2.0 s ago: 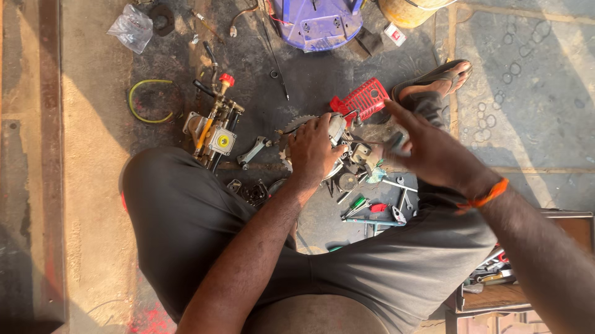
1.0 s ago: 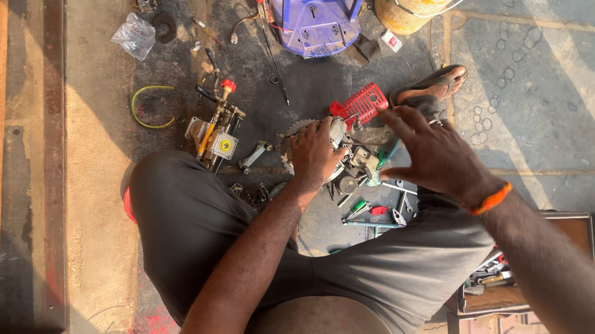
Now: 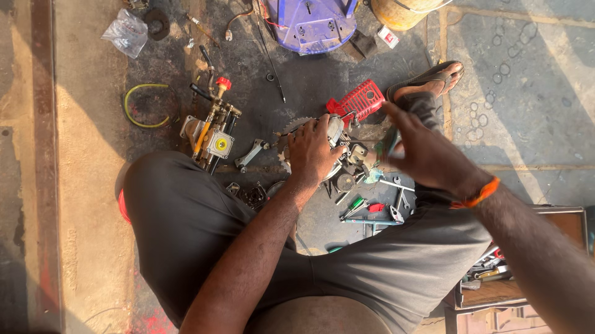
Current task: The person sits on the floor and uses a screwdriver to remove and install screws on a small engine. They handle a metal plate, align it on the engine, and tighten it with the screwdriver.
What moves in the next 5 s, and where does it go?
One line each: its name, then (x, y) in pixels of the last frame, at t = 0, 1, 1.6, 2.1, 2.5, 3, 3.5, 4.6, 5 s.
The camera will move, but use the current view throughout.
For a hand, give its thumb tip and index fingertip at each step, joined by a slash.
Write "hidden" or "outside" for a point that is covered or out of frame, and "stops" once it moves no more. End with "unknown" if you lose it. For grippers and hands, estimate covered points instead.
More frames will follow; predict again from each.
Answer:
right hand: (379, 153)/(386, 100) (381, 126)/(380, 122) (385, 139)/(388, 121) (374, 161)/(380, 111) (359, 169)/(361, 127) (389, 121)/(388, 116) (379, 135)/(385, 121) (405, 158)/(377, 136) (383, 142)/(385, 117)

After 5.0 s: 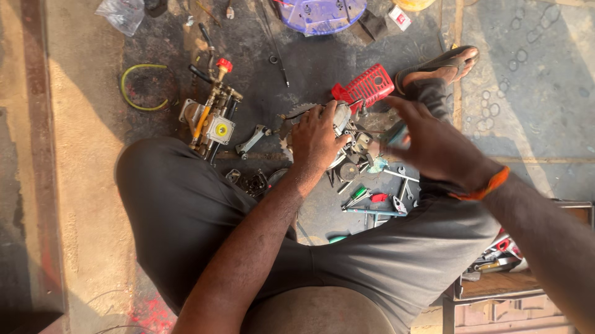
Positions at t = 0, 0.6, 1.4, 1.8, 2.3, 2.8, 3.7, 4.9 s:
right hand: (389, 133)/(392, 106) (389, 157)/(377, 113) (386, 112)/(379, 112) (391, 125)/(392, 118) (389, 122)/(387, 111) (386, 121)/(389, 102) (371, 156)/(387, 101) (372, 128)/(378, 125)

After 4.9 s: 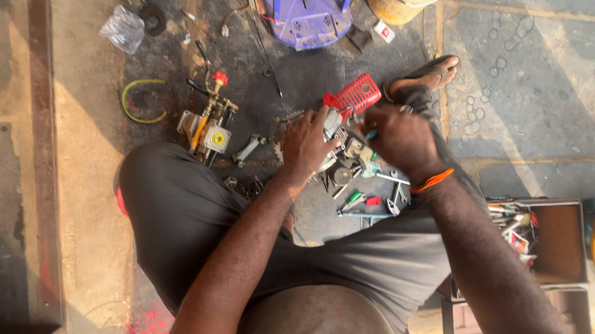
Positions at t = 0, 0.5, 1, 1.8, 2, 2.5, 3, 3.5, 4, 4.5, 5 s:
teal T-handle screwdriver: (372, 135) (381, 162) stops
left hand: (338, 145)/(324, 106) (337, 153)/(322, 108) (338, 149)/(324, 110) (332, 142)/(304, 100) (253, 149)/(203, 112) (205, 190)/(185, 172) (167, 169)/(197, 163) (184, 191)/(214, 190) (176, 211)/(211, 209) (121, 217)/(101, 167) outside/(436, 283)
right hand: (361, 130)/(367, 128) (368, 156)/(380, 155) (366, 157)/(377, 154) (388, 181)/(372, 129) (405, 165)/(368, 142) (385, 127)/(387, 122) (563, 205)/(510, 160) (473, 197)/(444, 182) (398, 222)/(378, 217) (439, 202)/(417, 198) (452, 177)/(469, 176)

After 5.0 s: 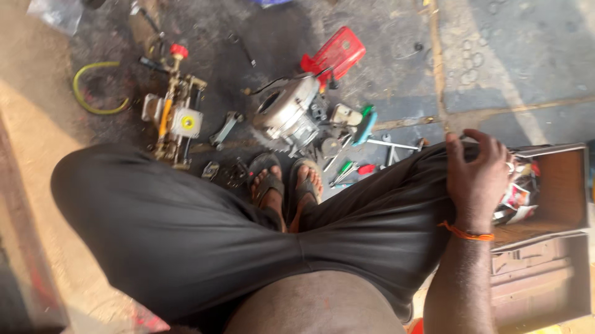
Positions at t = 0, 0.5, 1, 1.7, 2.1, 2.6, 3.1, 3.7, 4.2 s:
left hand: outside/(429, 276) outside/(427, 272) (133, 208)/(334, 200) (135, 201)/(65, 198) (287, 126)/(264, 95) (330, 121)/(329, 97) (320, 124)/(294, 71) (321, 118)/(300, 80) (320, 118)/(299, 79)
right hand: (449, 137)/(467, 134) (447, 133)/(462, 133) (451, 136)/(466, 137) (432, 142)/(478, 129) (374, 142)/(364, 118) (360, 120)/(368, 88) (363, 107)/(358, 100) (369, 115)/(371, 80) (367, 99)/(355, 102)

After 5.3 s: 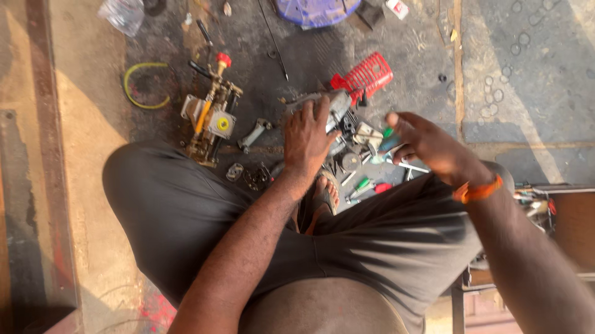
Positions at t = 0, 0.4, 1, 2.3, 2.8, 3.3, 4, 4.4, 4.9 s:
teal T-handle screwdriver: (390, 141) (391, 140) (391, 146) (393, 139) (394, 140) (389, 139) (386, 144) (378, 144) (373, 149)
right hand: (391, 117)/(387, 120) (394, 112)/(382, 112) (399, 127)/(392, 126) (394, 133)/(398, 119) (386, 141)/(389, 114) (402, 163)/(383, 133) (379, 133)/(393, 144) (378, 171)/(355, 123) (369, 152)/(370, 137)

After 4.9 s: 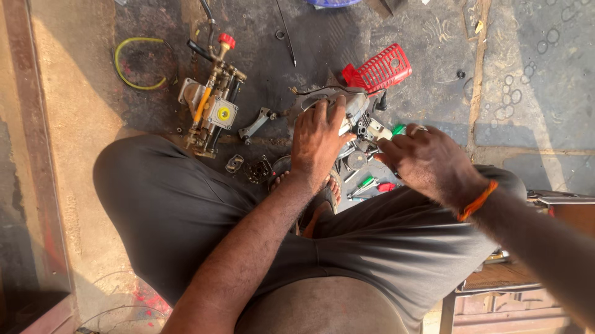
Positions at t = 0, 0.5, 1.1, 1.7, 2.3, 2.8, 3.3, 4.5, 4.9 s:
teal T-handle screwdriver: (381, 151) (392, 162) (400, 136) (391, 128) (389, 127) (384, 133) (398, 130) (423, 130) (389, 140)
small silver engine: (333, 122) (331, 122) (330, 121) (332, 119) (332, 123) (334, 121) (332, 124) (333, 119) (334, 108)
left hand: (354, 139)/(339, 97) (355, 138)/(338, 96) (352, 135)/(338, 92) (354, 135)/(340, 92) (354, 133)/(342, 90) (353, 137)/(343, 94) (350, 141)/(336, 95) (339, 129)/(325, 91) (332, 112)/(311, 87)
right hand: (378, 159)/(381, 143) (373, 156)/(378, 142) (406, 142)/(392, 126) (406, 134)/(386, 121) (379, 123)/(382, 117) (366, 148)/(356, 127) (372, 129)/(383, 113) (439, 107)/(437, 108) (393, 113)/(381, 121)

